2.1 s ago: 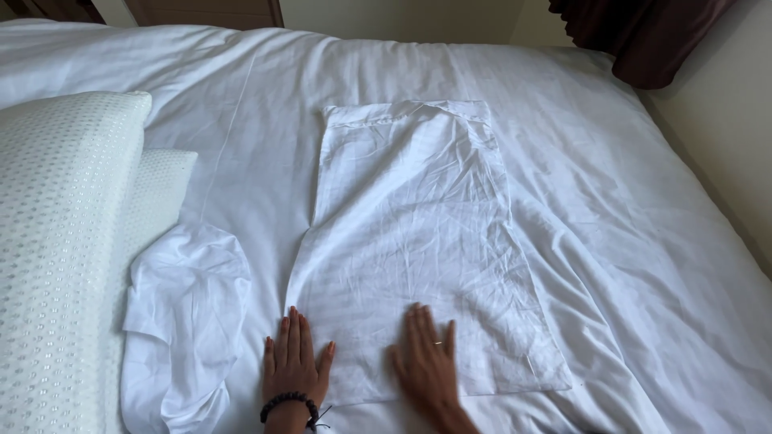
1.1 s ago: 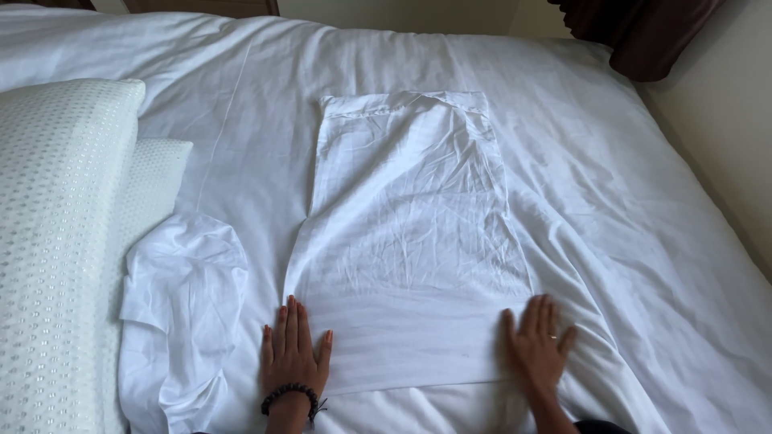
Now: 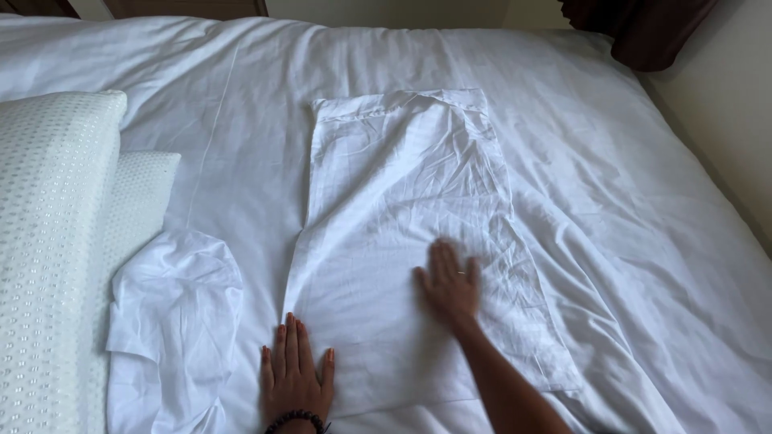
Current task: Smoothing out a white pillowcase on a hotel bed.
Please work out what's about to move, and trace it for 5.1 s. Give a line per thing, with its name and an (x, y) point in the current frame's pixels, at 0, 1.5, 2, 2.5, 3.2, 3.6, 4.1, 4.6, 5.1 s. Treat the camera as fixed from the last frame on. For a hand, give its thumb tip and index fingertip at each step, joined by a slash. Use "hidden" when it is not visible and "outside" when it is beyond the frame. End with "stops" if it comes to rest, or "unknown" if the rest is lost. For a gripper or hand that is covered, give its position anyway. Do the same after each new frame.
right hand: (418, 270)/(435, 244) (497, 303)/(526, 282) (336, 388)/(351, 348) (452, 356)/(468, 323) (393, 375)/(409, 336) (348, 335)/(359, 294) (445, 268)/(464, 241) (500, 299)/(529, 280) (340, 378)/(352, 330)

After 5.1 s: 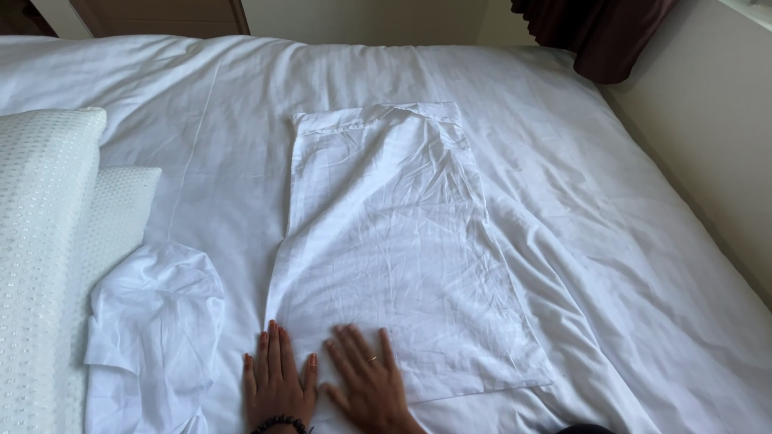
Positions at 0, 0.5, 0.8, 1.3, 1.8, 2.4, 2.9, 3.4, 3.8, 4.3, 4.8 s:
left hand: (312, 359)/(278, 328) (313, 356)/(278, 325) (312, 356)/(277, 325) (388, 351)/(357, 319) (437, 360)/(398, 317) (314, 350)/(269, 341) (442, 329)/(408, 296) (388, 295)/(359, 265) (322, 301)/(290, 275) (311, 314)/(280, 286) (309, 308)/(277, 284)
right hand: (325, 382)/(335, 334) (461, 313)/(487, 286) (495, 313)/(526, 298) (430, 333)/(447, 300) (430, 333)/(446, 298) (431, 333)/(445, 301) (433, 333)/(446, 302) (432, 334)/(445, 302) (434, 336)/(446, 303) (414, 330)/(436, 298) (313, 315)/(326, 278)

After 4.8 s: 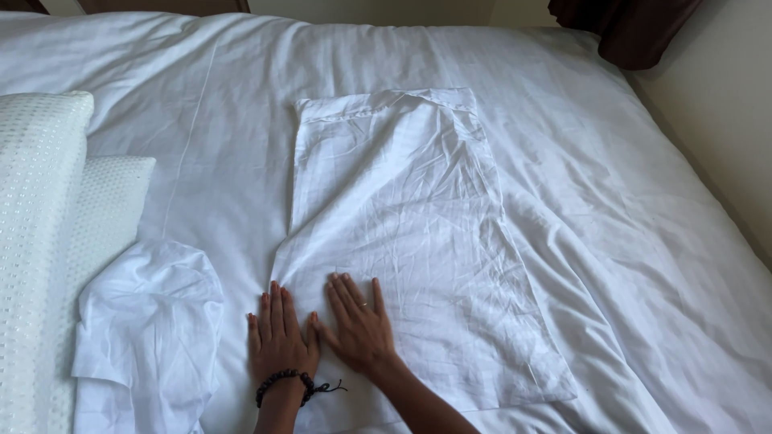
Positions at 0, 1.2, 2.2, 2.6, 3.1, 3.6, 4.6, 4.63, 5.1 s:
right hand: (319, 323)/(332, 283) (331, 357)/(359, 314) (519, 342)/(552, 328) (356, 371)/(377, 325) (413, 304)/(432, 270) (489, 291)/(517, 268) (479, 341)/(506, 314) (484, 340)/(512, 314) (378, 369)/(394, 329)

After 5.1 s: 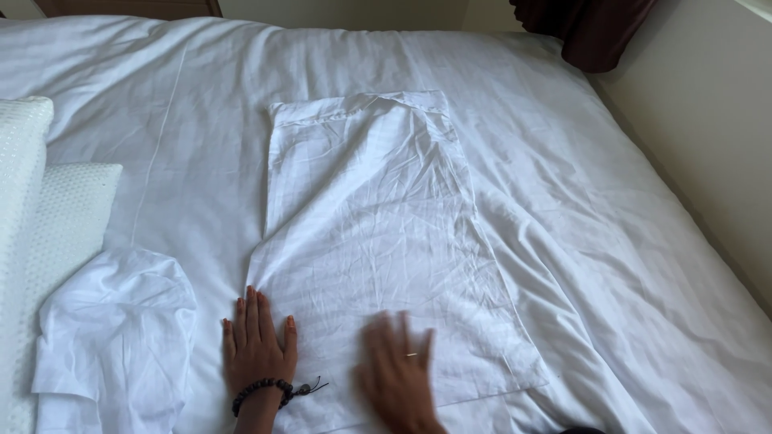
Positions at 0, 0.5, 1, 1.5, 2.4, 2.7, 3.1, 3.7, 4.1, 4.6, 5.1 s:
left hand: (288, 320)/(257, 293) (289, 319)/(257, 292) (292, 322)/(260, 294) (291, 321)/(259, 292) (290, 320)/(258, 292) (295, 318)/(260, 291) (417, 367)/(378, 326) (374, 348)/(359, 317) (367, 355)/(348, 320) (276, 366)/(259, 338) (284, 360)/(240, 345)
right hand: (358, 365)/(373, 325) (359, 301)/(373, 266) (460, 281)/(482, 256) (316, 345)/(339, 299) (467, 300)/(491, 271) (403, 342)/(416, 304) (375, 375)/(375, 333) (387, 341)/(372, 312) (411, 339)/(399, 311) (471, 317)/(460, 298) (548, 311)/(543, 293)

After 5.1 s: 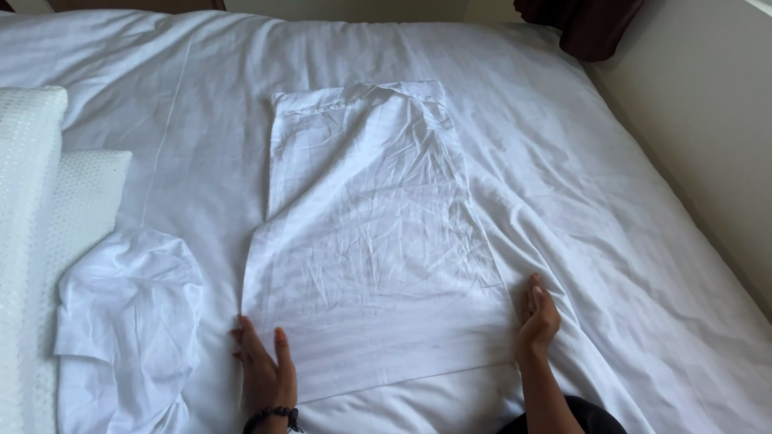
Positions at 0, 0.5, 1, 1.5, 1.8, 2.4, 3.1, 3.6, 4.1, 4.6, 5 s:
left hand: (285, 332)/(245, 318) (377, 275)/(362, 250) (382, 264)/(361, 242) (319, 261)/(307, 247) (292, 272)/(276, 255) (349, 337)/(335, 301) (351, 333)/(339, 298) (352, 332)/(340, 298) (467, 313)/(427, 275) (455, 320)/(417, 281) (367, 320)/(326, 290)
right hand: (539, 291)/(535, 275) (396, 269)/(384, 245) (392, 258)/(380, 243) (504, 244)/(481, 237) (533, 250)/(513, 242) (322, 352)/(332, 309) (423, 317)/(436, 279) (472, 302)/(493, 271) stops

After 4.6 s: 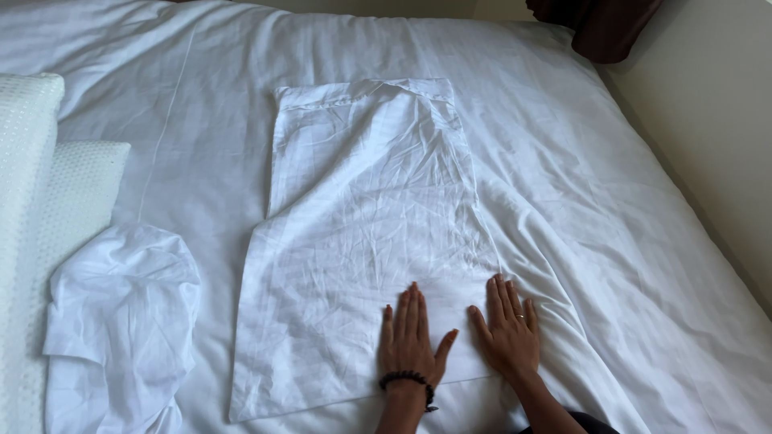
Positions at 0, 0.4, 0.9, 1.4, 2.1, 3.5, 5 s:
left hand: (456, 332)/(418, 292) (366, 330)/(325, 299) (292, 336)/(251, 312) (288, 343)/(256, 313) (292, 337)/(250, 312) stops
right hand: (474, 311)/(495, 280) (472, 313)/(493, 281) (464, 306)/(494, 280) (257, 363)/(281, 314) (417, 272)/(445, 245) (421, 324)/(443, 290) (438, 271)/(461, 242)

